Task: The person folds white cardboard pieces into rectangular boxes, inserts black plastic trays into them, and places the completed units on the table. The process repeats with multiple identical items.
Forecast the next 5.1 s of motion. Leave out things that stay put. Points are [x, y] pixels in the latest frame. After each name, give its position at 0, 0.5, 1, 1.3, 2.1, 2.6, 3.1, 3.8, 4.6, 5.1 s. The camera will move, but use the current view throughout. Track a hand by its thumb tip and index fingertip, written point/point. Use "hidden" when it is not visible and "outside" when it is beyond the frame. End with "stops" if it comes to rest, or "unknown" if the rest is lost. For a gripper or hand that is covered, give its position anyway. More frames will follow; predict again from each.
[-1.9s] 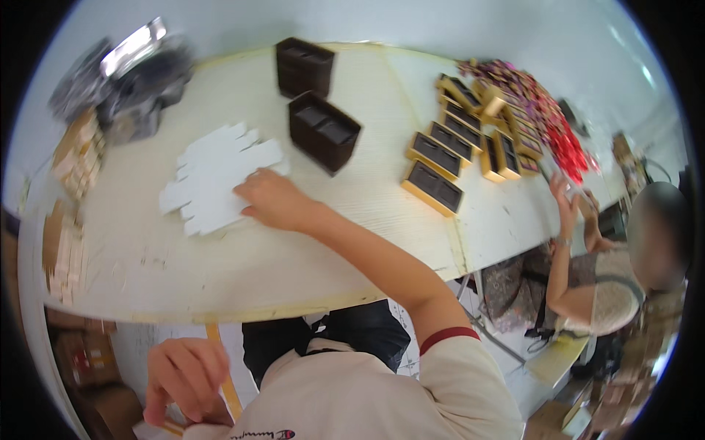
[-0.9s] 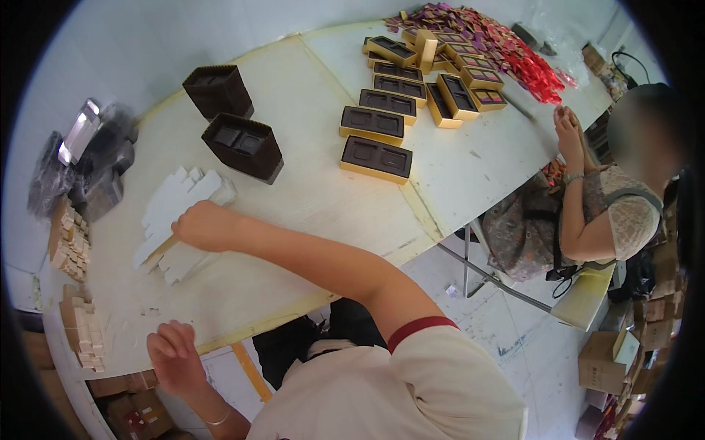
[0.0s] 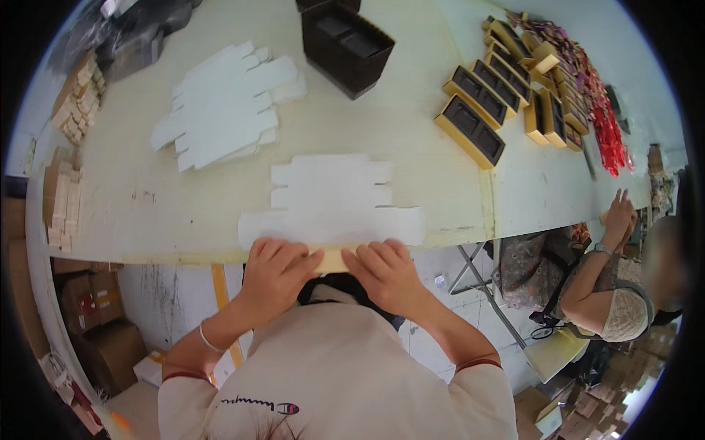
white and gold cardboard box: [331, 214] [333, 208] [352, 233] [344, 210] [338, 216] [346, 196] [342, 192] [335, 181] [345, 182] [351, 204]
left hand: [314, 272]/[319, 256] [330, 256]/[320, 225] [318, 215]/[342, 194] [331, 184]/[354, 175] [319, 208]/[343, 195] [325, 253]/[333, 233] [341, 248]/[335, 238] [336, 236]/[335, 205] [321, 239]/[326, 234] [319, 254]/[316, 232]
right hand: [357, 272]/[347, 255] [354, 262]/[347, 230] [395, 280]/[380, 263] [354, 227]/[357, 217] [361, 221]/[362, 216] [350, 253]/[350, 241] [350, 250]/[339, 226] [356, 230]/[356, 219] [356, 243]/[349, 234] [398, 205]/[393, 190]

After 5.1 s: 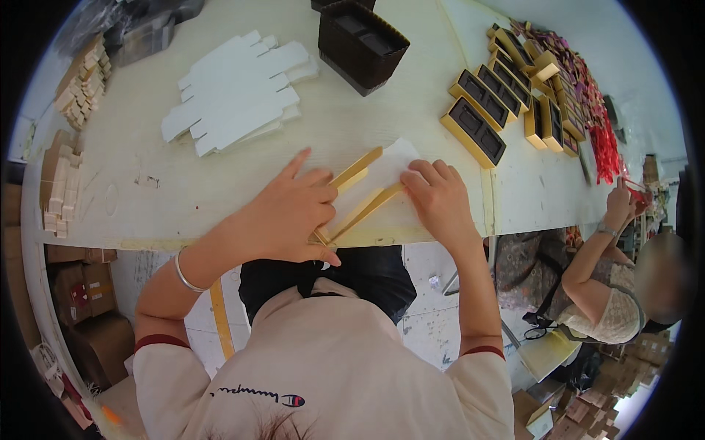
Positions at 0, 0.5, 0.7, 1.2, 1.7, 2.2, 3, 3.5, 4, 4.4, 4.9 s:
white and gold cardboard box: [358, 196] [350, 186] [350, 181] [348, 180] [348, 176] [349, 171] [350, 202] [347, 196] [348, 192] [357, 200] [348, 204]
black plastic tray: [365, 31] [365, 31] [365, 31] [365, 31] [365, 31] [365, 31] [365, 31] [364, 19] [387, 211] [361, 190] [347, 197]
left hand: [325, 244]/[323, 222] [329, 234]/[332, 222] [336, 226]/[339, 215] [343, 222]/[346, 220] [344, 217]/[351, 207] [342, 219]/[343, 211] [336, 226]/[348, 170] [338, 231]/[330, 161] [339, 246]/[344, 162] [339, 221]/[338, 167] [333, 230]/[343, 168]
right hand: [403, 200]/[398, 184] [382, 227]/[370, 214] [363, 229]/[363, 219] [375, 241]/[365, 220] [366, 222]/[369, 215] [363, 228]/[358, 208] [400, 150]/[387, 128] [382, 42]/[396, 44] [419, 176]/[414, 195] [395, 207]/[391, 162] [383, 227]/[374, 176]

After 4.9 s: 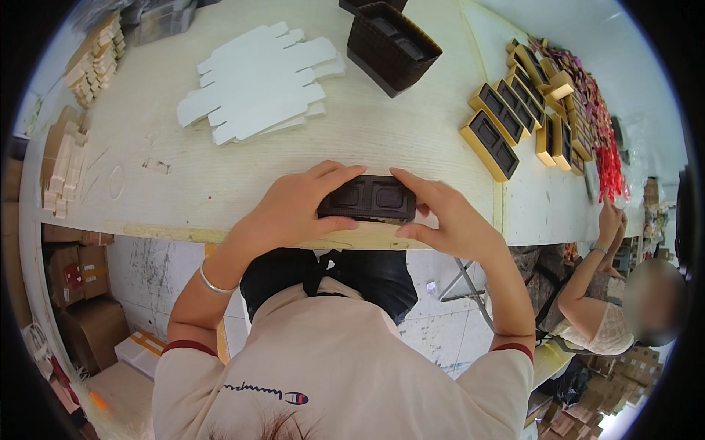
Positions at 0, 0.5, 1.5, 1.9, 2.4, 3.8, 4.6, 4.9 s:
white and gold cardboard box: [367, 205] [361, 197] [343, 181] [337, 184] [371, 198] [440, 177] [490, 147] [490, 147]
black plastic tray: [368, 198] [361, 192] [344, 178] [338, 180] [372, 194] [444, 175] [495, 143] [495, 143]
white and gold cardboard box: [257, 82] [257, 82] [257, 82] [257, 82] [257, 82] [257, 77] [294, 106] [355, 191]
left hand: [350, 230]/[364, 168] [353, 216]/[377, 165] [334, 219]/[374, 174] [351, 209]/[364, 159] [338, 177]/[354, 157] [278, 148]/[272, 121] [237, 178]/[245, 169] [324, 236]/[330, 222]
right hand: [400, 230]/[395, 179] [385, 232]/[370, 204] [372, 222]/[358, 201] [346, 245]/[355, 196] [376, 235]/[386, 187] [411, 195]/[434, 148] [362, 246]/[372, 219] [356, 238]/[363, 226]

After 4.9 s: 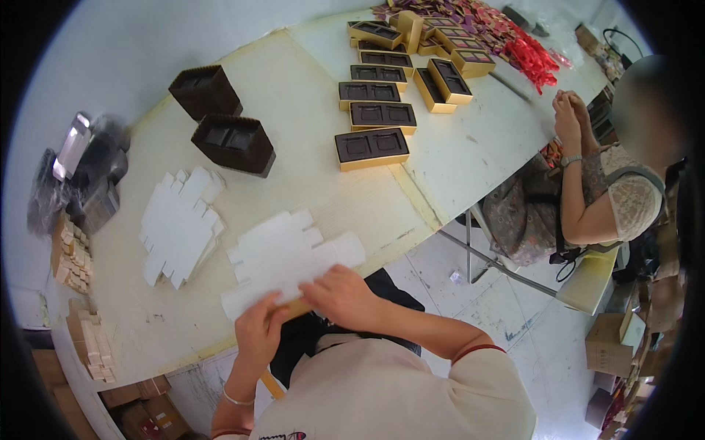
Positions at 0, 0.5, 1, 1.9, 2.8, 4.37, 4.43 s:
white and gold cardboard box: [289, 264] [289, 269] [292, 258] [288, 282] [289, 266] [270, 264] [272, 263]
left hand: [284, 311]/[279, 300] [287, 315]/[283, 311] [287, 307]/[273, 286] [267, 265]/[277, 250] [299, 294]/[286, 282] [295, 311]/[289, 288] [299, 309]/[289, 287]
right hand: [308, 300]/[305, 289] [323, 310]/[315, 303] [319, 292]/[319, 289] [316, 300]/[307, 287] [322, 258]/[309, 247] [311, 303]/[299, 297] [307, 301]/[297, 293]

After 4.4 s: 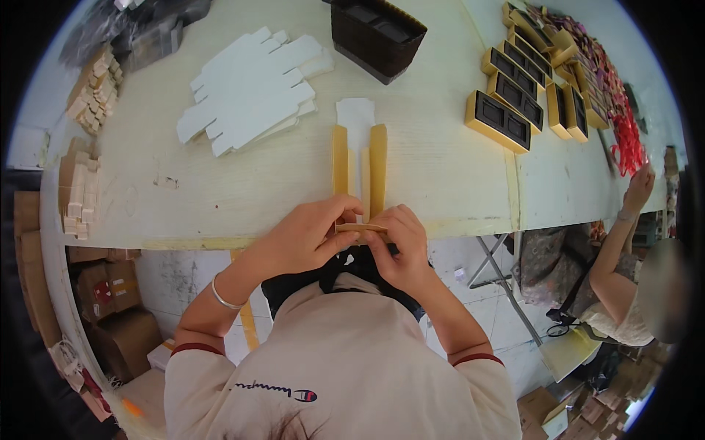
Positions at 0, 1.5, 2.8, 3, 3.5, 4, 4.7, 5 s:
white and gold cardboard box: [358, 176] [371, 190] [359, 170] [357, 171] [359, 164] [358, 160] [368, 188] [365, 189]
left hand: [358, 239]/[358, 210] [326, 228]/[340, 216] [362, 222]/[360, 216] [362, 219]/[356, 216] [361, 194]/[362, 173] [356, 212]/[354, 200] [347, 215]/[339, 193] [352, 217]/[353, 167]
right hand: [367, 233]/[365, 221] [410, 206]/[409, 188] [382, 222]/[372, 206] [401, 237]/[374, 211] [376, 201]/[379, 188] [382, 212]/[373, 203] [410, 51]/[407, 36] [404, 38]/[412, 40]

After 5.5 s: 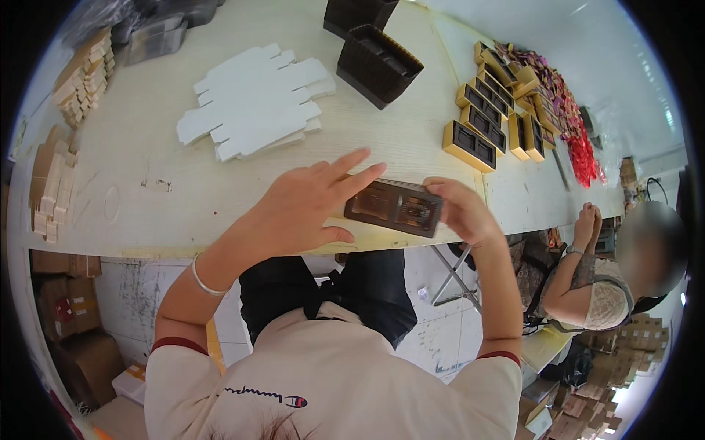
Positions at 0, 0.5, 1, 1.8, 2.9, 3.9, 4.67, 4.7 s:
white and gold cardboard box: [358, 205] [360, 215] [350, 205] [362, 217] [468, 147] stops
black plastic tray: [393, 207] [365, 209] [356, 200] [366, 211] [472, 143] stops
white and gold cardboard box: [252, 102] [252, 102] [252, 102] [252, 102] [347, 210] [343, 205] [354, 207] [353, 207]
left hand: [348, 235]/[375, 170] [343, 229]/[360, 172] [324, 230]/[350, 177] [347, 244]/[367, 194] [320, 269]/[326, 261] [335, 233]/[339, 205] [345, 237]/[348, 223] [343, 243]/[344, 227]
right hand: [433, 181]/[424, 193] [390, 238]/[400, 188] [386, 234]/[382, 180] [372, 241]/[367, 206] [362, 265]/[359, 251] [354, 255]/[353, 246] [381, 231]/[377, 215] [381, 229]/[377, 213]

